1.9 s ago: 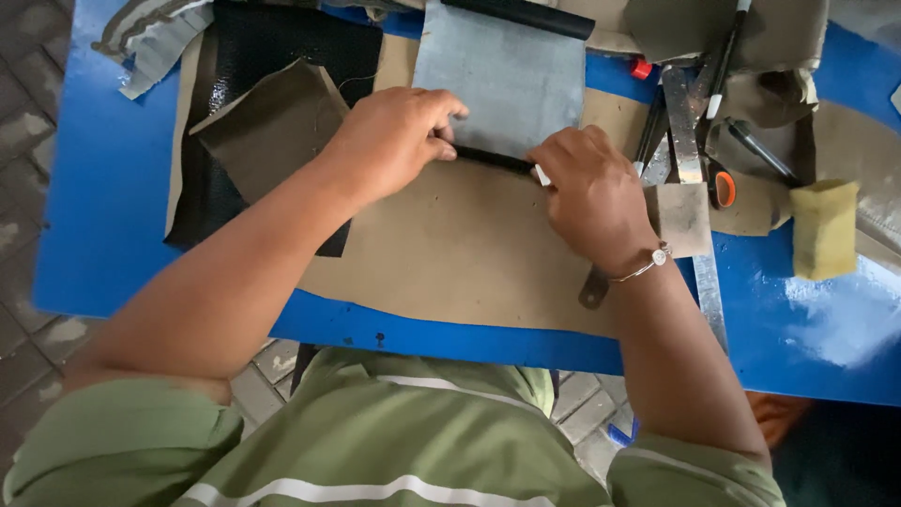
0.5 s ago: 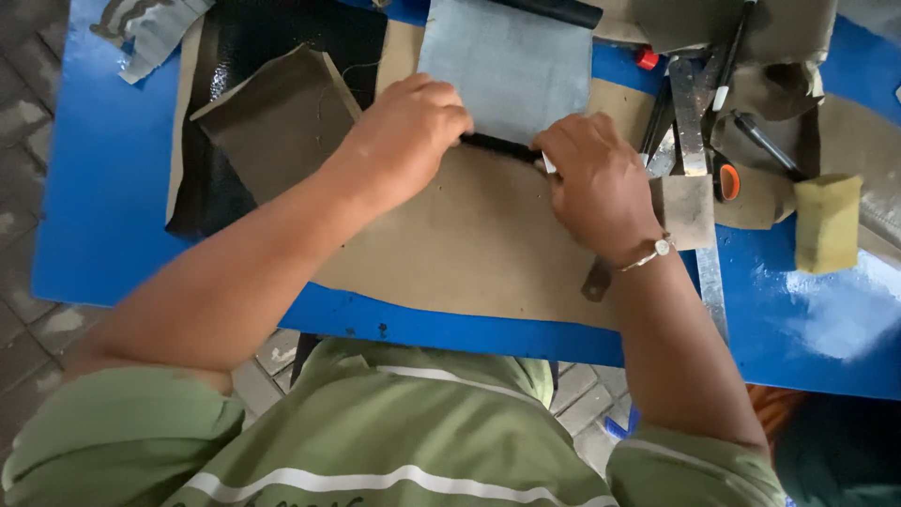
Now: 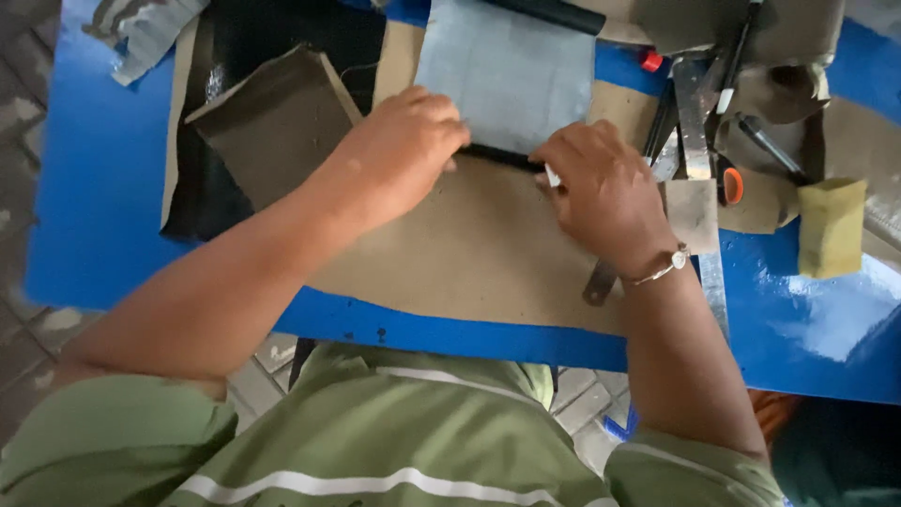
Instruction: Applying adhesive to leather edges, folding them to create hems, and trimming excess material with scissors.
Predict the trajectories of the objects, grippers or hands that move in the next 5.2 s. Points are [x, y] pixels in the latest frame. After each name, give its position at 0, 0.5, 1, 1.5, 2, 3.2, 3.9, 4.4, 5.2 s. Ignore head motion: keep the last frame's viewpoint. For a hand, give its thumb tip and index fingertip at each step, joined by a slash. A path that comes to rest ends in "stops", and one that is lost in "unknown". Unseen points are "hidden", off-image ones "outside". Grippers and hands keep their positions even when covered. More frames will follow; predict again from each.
black leather piece with grey backing: [505, 77] [500, 92] [502, 98] [493, 93] [478, 80] [487, 94] [499, 65] [522, 83] [499, 73]
small white glue tube: [552, 176] [547, 183] [546, 186] [555, 167] [430, 97] [536, 146] [428, 105] [400, 116] [457, 125]
left hand: [447, 164]/[461, 147] [427, 152]/[434, 174] [419, 156]/[420, 167] [506, 227]/[503, 167] [475, 221]/[487, 166] [512, 261]/[501, 175] [502, 255]/[481, 184] [501, 251]/[491, 182] [498, 256]/[484, 190]
right hand: [540, 179]/[539, 160] [579, 178]/[546, 173] [576, 181]/[537, 171] [543, 167]/[540, 155] [415, 71]/[416, 98] [515, 136]/[522, 135] [404, 107]/[418, 109] [380, 104]/[388, 110] [434, 116]/[439, 118]

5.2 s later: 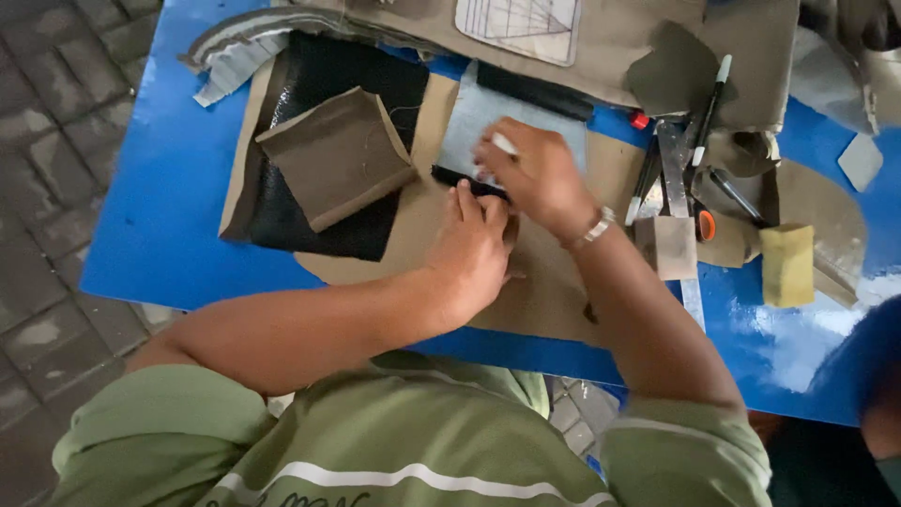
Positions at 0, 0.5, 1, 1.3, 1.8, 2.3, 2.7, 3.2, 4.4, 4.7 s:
black leather piece with grey backing: [521, 118] [510, 128] [518, 141] [521, 139] [521, 134] [524, 132] [526, 130] [520, 131] [510, 127] [535, 123]
small white glue tube: [494, 155] [520, 160] [597, 184] hidden hidden hidden hidden [624, 152] [545, 149] [458, 122]
left hand: [511, 273]/[501, 215] [518, 272]/[515, 207] [503, 250]/[515, 204] [494, 222]/[506, 202] [492, 191]/[488, 193] [492, 166]/[502, 165] [503, 182]/[507, 189] [527, 245]/[531, 179] [513, 254]/[525, 187] [508, 249]/[525, 195]
right hand: [477, 147]/[479, 149] [509, 155]/[506, 154] [582, 184]/[591, 178] [537, 218]/[544, 201] [540, 200]/[546, 196] [545, 192]/[547, 192] [547, 188]/[553, 184] [613, 142]/[595, 142] [530, 149]/[530, 144] [444, 115]/[451, 129]

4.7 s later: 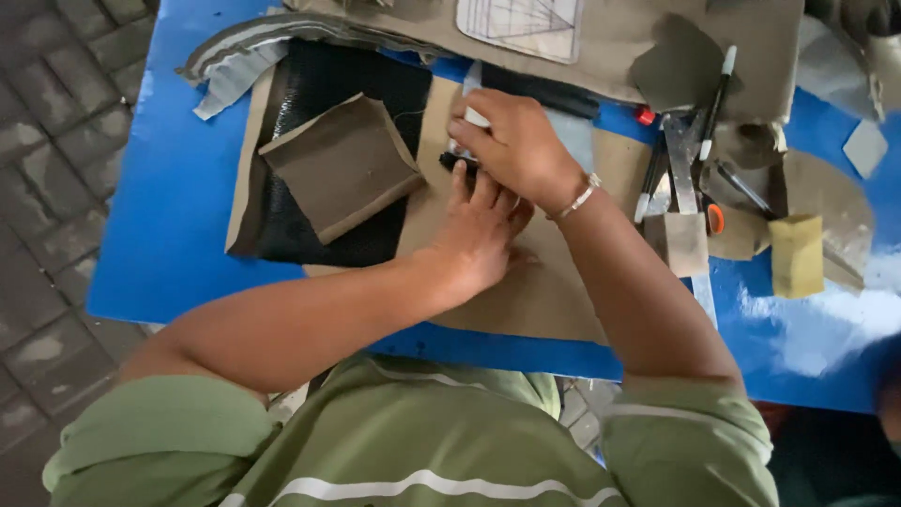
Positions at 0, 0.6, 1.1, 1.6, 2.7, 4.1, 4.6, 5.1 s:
black leather piece with grey backing: [542, 124] [525, 134] [526, 121] [521, 132] [523, 136] [533, 146] [527, 144] [522, 144]
small white glue tube: [467, 128] [616, 174] [501, 135] [568, 156] [616, 170] [572, 204] [591, 189] [613, 170]
left hand: [518, 253]/[533, 197] [530, 256]/[531, 188] [518, 256]/[523, 200] [518, 259]/[531, 189] [521, 245]/[527, 190] [503, 177]/[485, 184] [510, 210]/[511, 193] [528, 249]/[526, 188]
right hand: [454, 122]/[460, 135] [609, 169]/[605, 170] [484, 134]/[485, 130] [554, 155]/[554, 150] [604, 163]/[603, 161] [563, 198]/[565, 196] [558, 201]/[563, 190] [603, 162]/[588, 162]

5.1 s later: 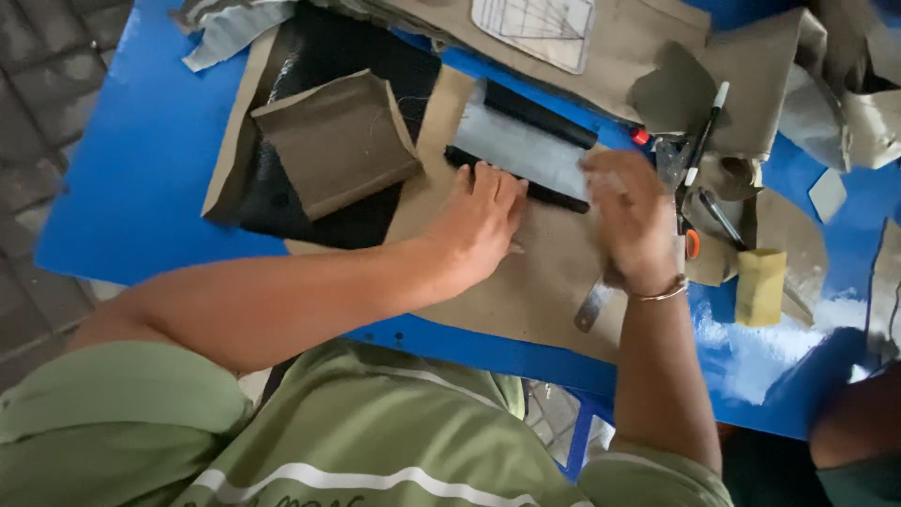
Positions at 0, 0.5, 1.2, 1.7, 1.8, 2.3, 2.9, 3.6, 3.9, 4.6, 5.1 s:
black leather piece with grey backing: [521, 146] [496, 131] [520, 148] [525, 126] [533, 133] [524, 147] [535, 149] [533, 157] [537, 153] [537, 165] [515, 164]
small white glue tube: [608, 183] [519, 142] [599, 187] [481, 124] [469, 124] [597, 173] [573, 201] [571, 204] [570, 204] [566, 205] [591, 185]
left hand: [513, 252]/[520, 191] [502, 230]/[515, 190] [522, 260]/[519, 188] [505, 250]/[504, 193] [505, 240]/[506, 192] [498, 202]/[504, 189] [463, 172]/[492, 176] [483, 169]/[489, 169] [468, 165]/[497, 164] [498, 194]/[506, 171] [507, 261]/[518, 209]
right hand: [599, 173]/[584, 172] [503, 132]/[501, 143] [593, 169]/[579, 180] [463, 125]/[464, 120] [446, 122]/[445, 120] [577, 167]/[583, 176] [561, 206]/[563, 192] [562, 206]/[558, 190] [555, 206]/[558, 187] [551, 204]/[552, 191] [584, 161]/[569, 161]

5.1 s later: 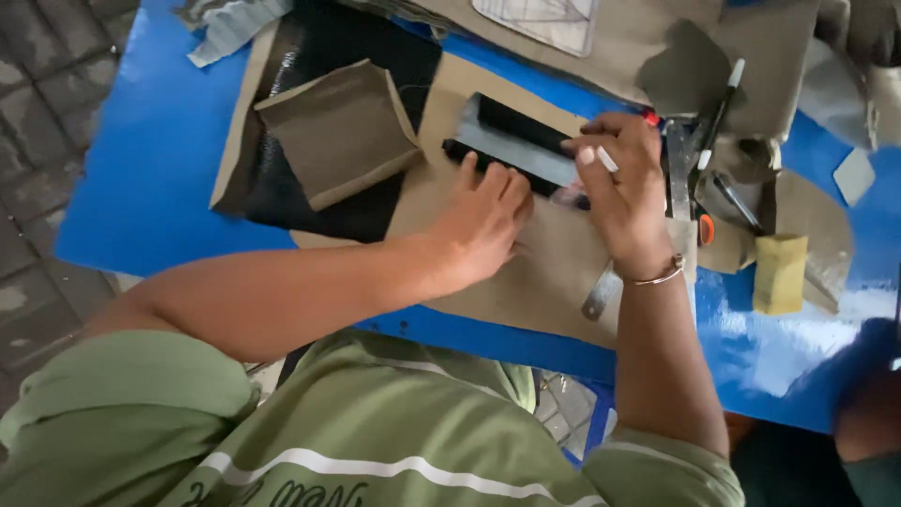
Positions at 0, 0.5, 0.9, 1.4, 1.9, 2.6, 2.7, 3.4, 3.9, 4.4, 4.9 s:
black leather piece with grey backing: [518, 151] [513, 143] [514, 150] [507, 147] [497, 142] [522, 152] [522, 153] [537, 145] [537, 145] [531, 135] [512, 137]
small white glue tube: [593, 169] [474, 117] [557, 149] [551, 148] [510, 129] [607, 175] [618, 176] [606, 166] [594, 143] [582, 105] [560, 113]
left hand: [511, 250]/[522, 197] [516, 222]/[522, 201] [515, 238]/[520, 200] [520, 260]/[522, 193] [510, 255]/[521, 194] [518, 258]/[520, 190] [516, 257]/[520, 186] [511, 184]/[526, 149] [473, 175]/[517, 170] [521, 168]/[518, 140] [513, 253]/[524, 183]
right hand: [585, 144]/[571, 145] [462, 102]/[452, 107] [542, 140]/[537, 139] [531, 141]/[531, 142] [500, 117]/[496, 122] [599, 158]/[598, 166] [601, 160]/[605, 169] [603, 152]/[598, 157] [593, 140]/[585, 132] [580, 102]/[573, 99] [560, 103]/[545, 116]

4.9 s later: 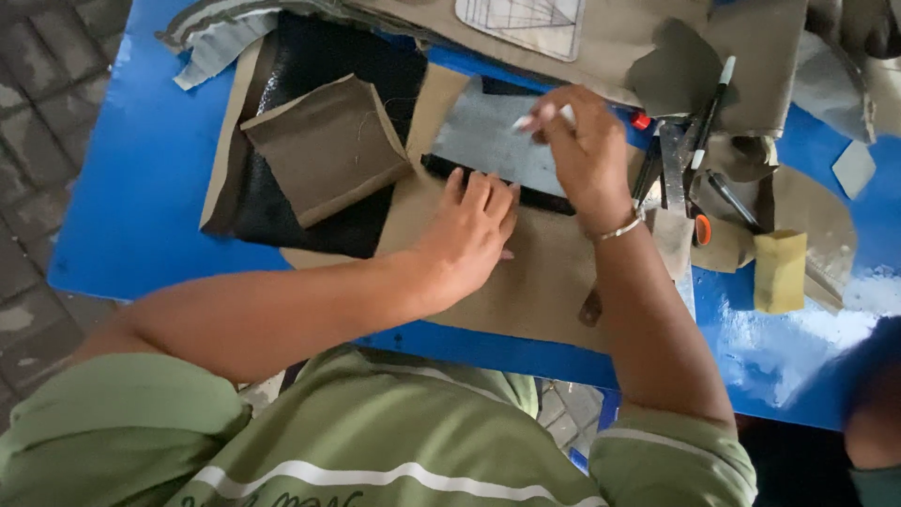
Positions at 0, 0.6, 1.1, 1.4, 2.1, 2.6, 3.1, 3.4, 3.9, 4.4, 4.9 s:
black leather piece with grey backing: [501, 144] [496, 149] [503, 152] [499, 147] [499, 146] [490, 146] [504, 149] [506, 142] [518, 160] [506, 148] [498, 144]
small white glue tube: [546, 118] [541, 155] [579, 169] [544, 166] [461, 130] [520, 145] [573, 169] hidden hidden hidden hidden
left hand: [507, 259]/[514, 189] [509, 265]/[510, 197] [508, 266]/[510, 197] [507, 266]/[511, 199] [495, 249]/[514, 202] [500, 262]/[511, 201] [509, 261]/[511, 188] [506, 243]/[512, 174] [493, 200]/[501, 190] [494, 214]/[519, 186] [503, 250]/[520, 191]
right hand: [546, 109]/[532, 122] [525, 156]/[528, 159] [560, 161]/[566, 169] [529, 170]/[546, 174] [449, 118]/[442, 136] [500, 142]/[502, 142] [563, 173]/[564, 170] [539, 204]/[548, 177] [533, 204]/[543, 185] [537, 149]/[536, 123] [514, 155]/[531, 104]

